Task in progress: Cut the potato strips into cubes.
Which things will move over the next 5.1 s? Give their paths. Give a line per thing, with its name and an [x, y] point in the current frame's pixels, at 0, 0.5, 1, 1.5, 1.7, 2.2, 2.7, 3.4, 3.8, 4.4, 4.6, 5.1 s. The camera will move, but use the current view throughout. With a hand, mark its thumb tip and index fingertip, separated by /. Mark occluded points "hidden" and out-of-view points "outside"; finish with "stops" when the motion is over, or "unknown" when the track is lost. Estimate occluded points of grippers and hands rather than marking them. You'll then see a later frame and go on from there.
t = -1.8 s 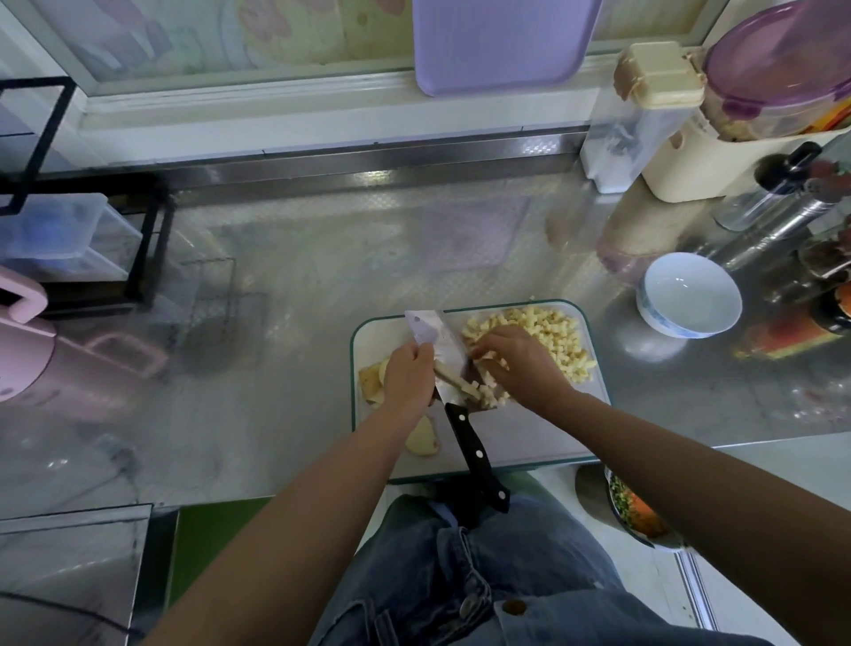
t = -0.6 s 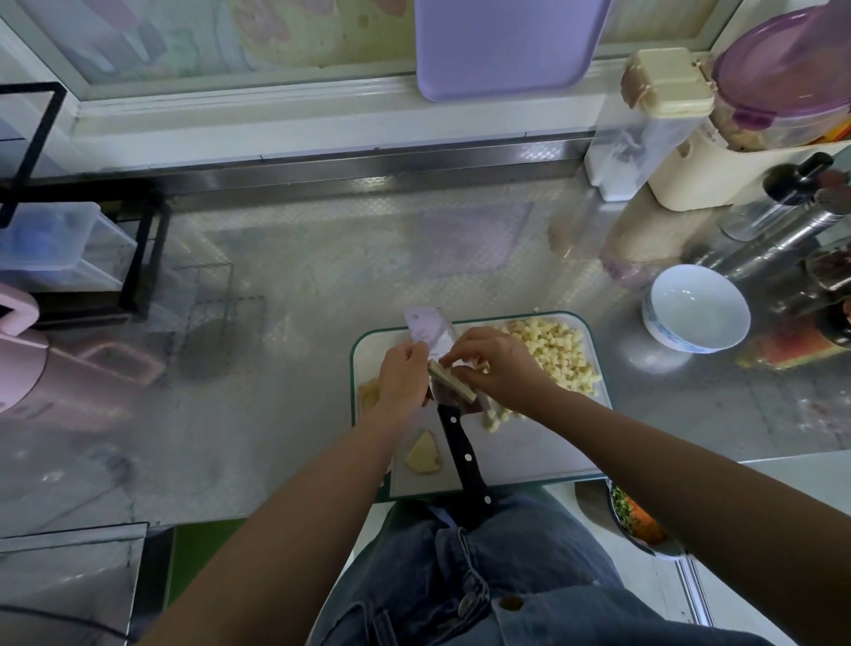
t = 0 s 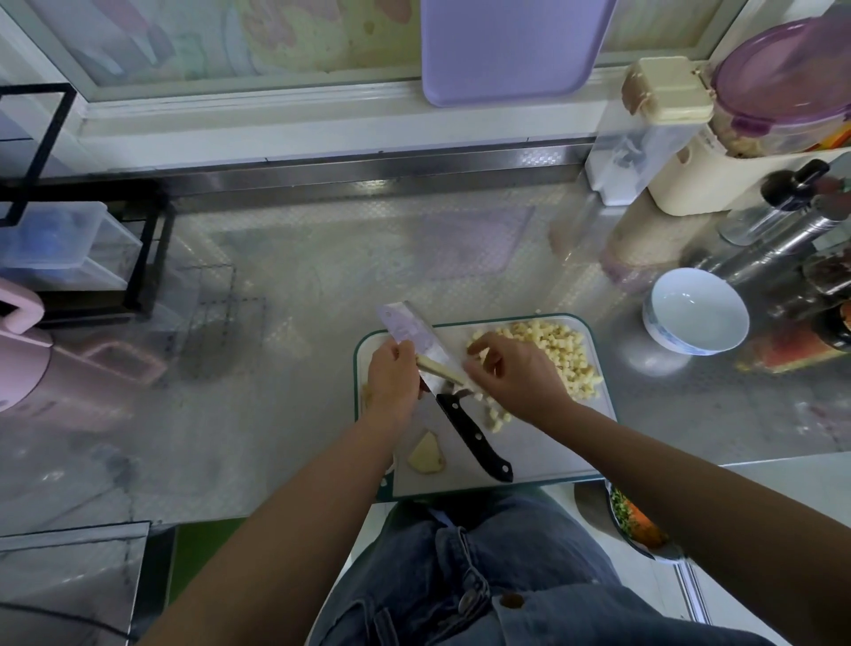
cleaver with black handle: [437, 373] [446, 349] [459, 351] [473, 369] [482, 387] [497, 419] [513, 377] [488, 377] [483, 380] [481, 376] [473, 381] [468, 373]
bunch of potato strips: [439, 369] [443, 350] [425, 348] [408, 347] [416, 342] [404, 331] [467, 381] [458, 390] [458, 395] [450, 393] stops
left hand: [402, 344]/[412, 360] [405, 341]/[394, 328] [429, 359]/[452, 338] [402, 348]/[404, 343] [405, 345]/[406, 340] [393, 338]/[396, 332] [452, 382]/[455, 372] [448, 389]/[444, 378] [444, 396]/[441, 394] [436, 398]/[433, 384] stops
right hand: [462, 359]/[470, 347] [461, 381]/[466, 349] [465, 369]/[473, 349] [480, 394]/[489, 406] [497, 411]/[502, 420] [522, 435]/[513, 422] [531, 406]/[535, 416] [502, 406]/[510, 411] [501, 408]/[508, 416] [497, 404]/[505, 412] [487, 407]/[496, 415] [481, 402]/[489, 407]

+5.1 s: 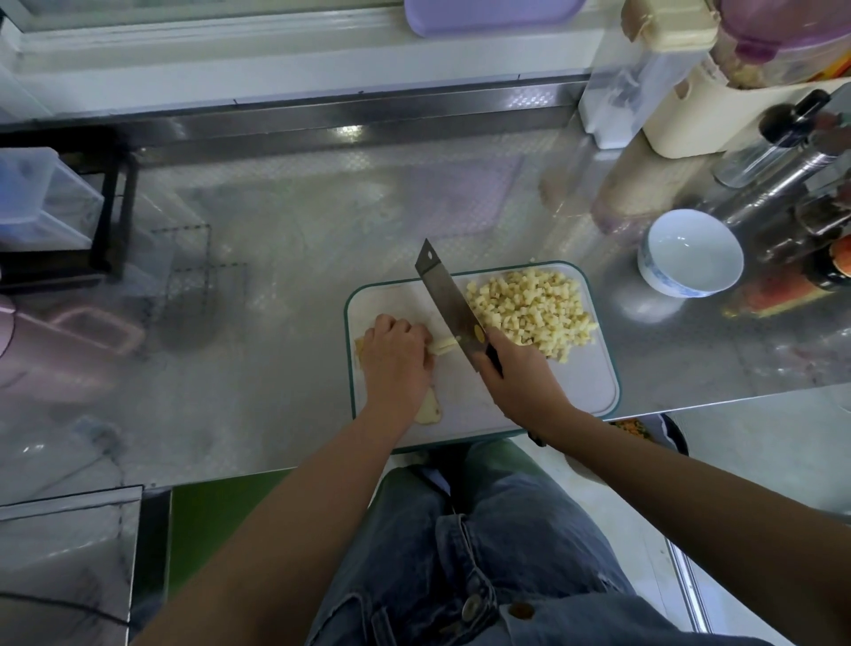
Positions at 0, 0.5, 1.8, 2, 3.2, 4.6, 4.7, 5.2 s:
cleaver with black handle: [464, 322] [457, 317] [441, 323] [442, 318] [454, 341] [482, 324] [475, 324] [470, 329]
left hand: [426, 346]/[422, 338] [429, 345]/[426, 339] [425, 343]/[421, 341] [427, 345]/[422, 341] [394, 351]/[395, 337] [453, 296]/[469, 307] [450, 295]/[465, 310] [450, 287]/[465, 310]
right hand: [478, 351]/[486, 355] [467, 344]/[476, 346] [452, 350]/[460, 353] [451, 341]/[461, 348] [470, 363]/[475, 364] [502, 330]/[495, 287] [498, 328]/[481, 295] [490, 315]/[473, 275]

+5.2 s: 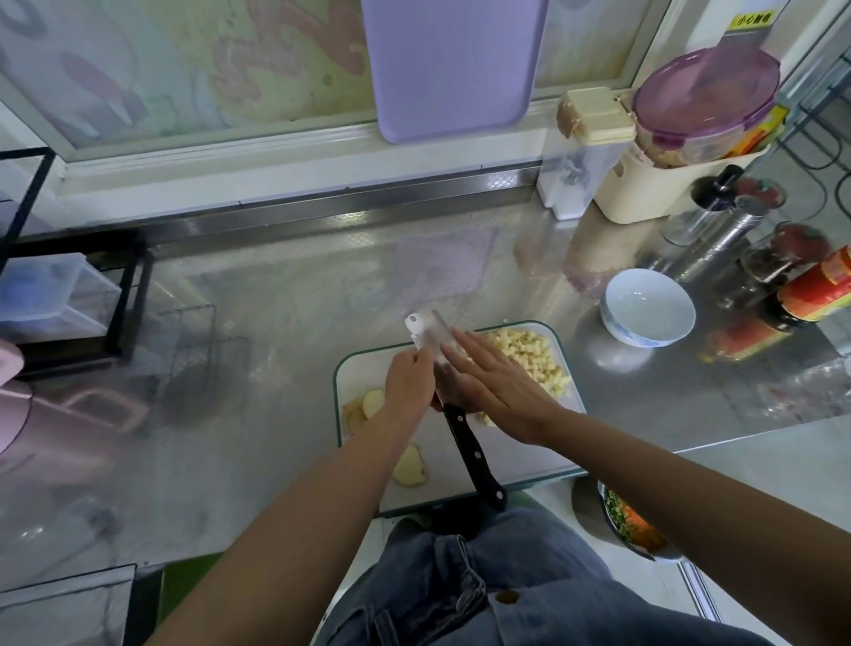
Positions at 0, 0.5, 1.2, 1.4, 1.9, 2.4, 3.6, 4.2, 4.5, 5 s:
cleaver with black handle: [447, 389] [443, 390] [427, 374] [425, 376] [427, 375] [446, 376] stops
long potato slice: [374, 402] [374, 402] [374, 402] [374, 402] [379, 404] [409, 396] stops
small potato slice: hidden hidden hidden hidden hidden hidden [375, 417] [400, 393] stops
left hand: [426, 351]/[440, 371] [413, 356]/[421, 375] [352, 386]/[358, 390] [359, 406]/[353, 403] [381, 391]/[378, 390] [359, 388]/[356, 382] [375, 422]/[369, 406] [389, 387]/[387, 391] [398, 396]/[402, 410] [405, 395]/[389, 396]
right hand: [460, 376]/[444, 340] [460, 361]/[449, 352] [437, 385]/[440, 373] [442, 391]/[444, 382] [440, 391]/[443, 373] [460, 391]/[462, 376] [454, 391]/[460, 390] stops

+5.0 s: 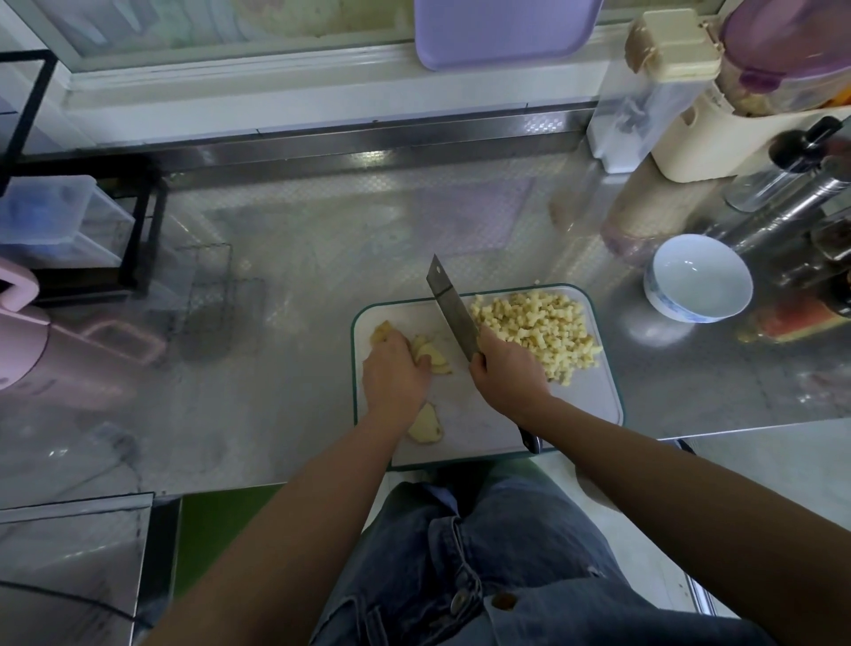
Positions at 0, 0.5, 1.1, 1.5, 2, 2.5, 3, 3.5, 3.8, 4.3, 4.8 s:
cleaver with black handle: [467, 333] [473, 343] [464, 351] [463, 339] [453, 344] [454, 348] [448, 335] [497, 313] [494, 320] [480, 335] [468, 348]
small potato slice: [425, 349] [445, 347] [445, 347] [445, 347] hidden hidden hidden hidden hidden hidden hidden
left hand: [425, 352]/[408, 352] [430, 342]/[423, 344] [435, 343]/[428, 343] [434, 346]/[431, 347] [434, 343]/[430, 343] [429, 346]/[429, 345] [429, 347]/[428, 347] [436, 352]/[465, 334] [437, 349]/[451, 337] [457, 378]/[439, 349] [454, 383]/[445, 358]
right hand: [480, 352]/[485, 351] [487, 361]/[493, 363] [479, 372]/[484, 371] [475, 353]/[478, 352] [465, 361]/[471, 360] [466, 364]/[474, 368] [460, 351]/[465, 352] [501, 331]/[505, 333] [498, 338]/[503, 346] [492, 353]/[499, 360] [483, 367]/[488, 369]

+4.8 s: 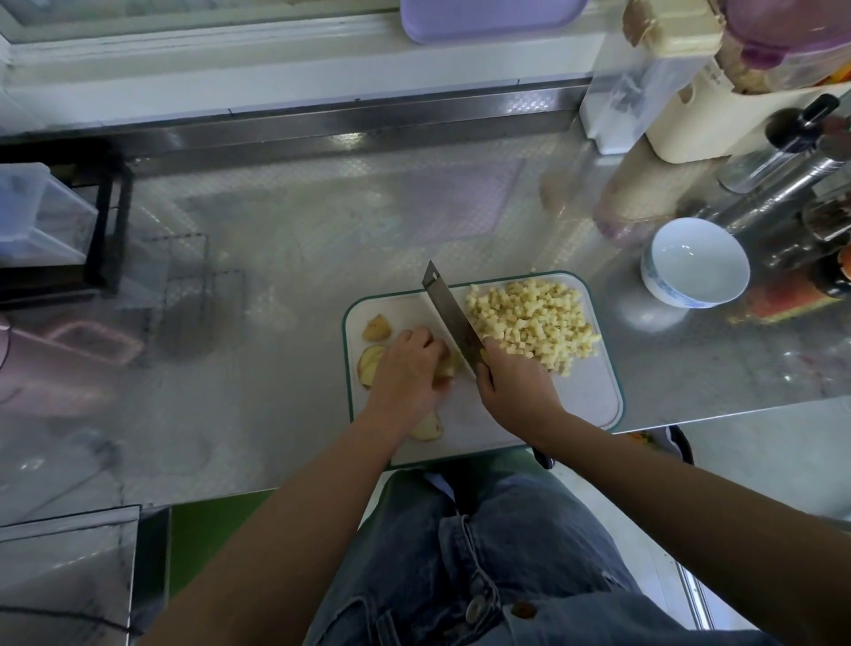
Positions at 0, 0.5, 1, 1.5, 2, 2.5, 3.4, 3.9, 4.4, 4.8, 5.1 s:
cleaver with black handle: [467, 341] [465, 334] [459, 329] [456, 342] [457, 336] [442, 343] [439, 347] [437, 344] [428, 347] [453, 332] [428, 354]
left hand: [452, 378]/[443, 352] [443, 367]/[437, 359] [439, 361]/[441, 362] [439, 363]/[440, 362] [435, 367]/[437, 364] [435, 363]/[437, 363] [425, 364]/[428, 365] [418, 368]/[413, 371] [415, 379]/[413, 381] [412, 370]/[412, 370] [398, 371]/[395, 365]
right hand: [482, 361]/[488, 362] [478, 353]/[483, 349] [471, 347]/[476, 339] [473, 363]/[477, 359] [468, 356]/[475, 354] [459, 362]/[465, 362] [455, 366]/[461, 366] [449, 360]/[458, 362] [444, 367]/[449, 361] [463, 348]/[468, 345] [441, 371]/[448, 367]

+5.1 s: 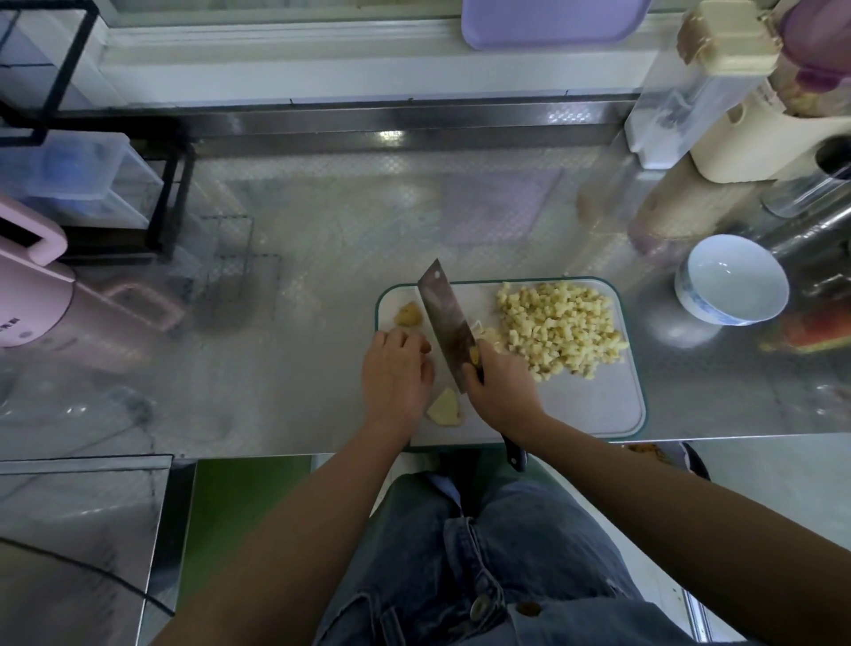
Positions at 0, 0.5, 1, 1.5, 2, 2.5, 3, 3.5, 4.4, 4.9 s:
cleaver with black handle: [456, 342] [463, 342] [464, 334] [485, 321] [485, 322] [483, 321] [500, 333] stops
rounded potato slice: hidden hidden [410, 364] [410, 364] [410, 366] [415, 365] [453, 358] [399, 363] [413, 366] [420, 371]
left hand: [425, 356]/[423, 350] [418, 357]/[421, 344] [395, 358]/[384, 337] [401, 352]/[391, 342] [405, 364]/[395, 357] [415, 366]/[406, 360] [455, 361]/[445, 358] [396, 360]/[394, 366] [408, 365]/[393, 350] [414, 371]/[406, 365]
right hand: [467, 360]/[474, 357] [478, 361]/[483, 361] [478, 352]/[483, 350] [496, 338]/[503, 331] [495, 338]/[502, 337] [495, 339]/[503, 334] [511, 351]/[519, 347] stops

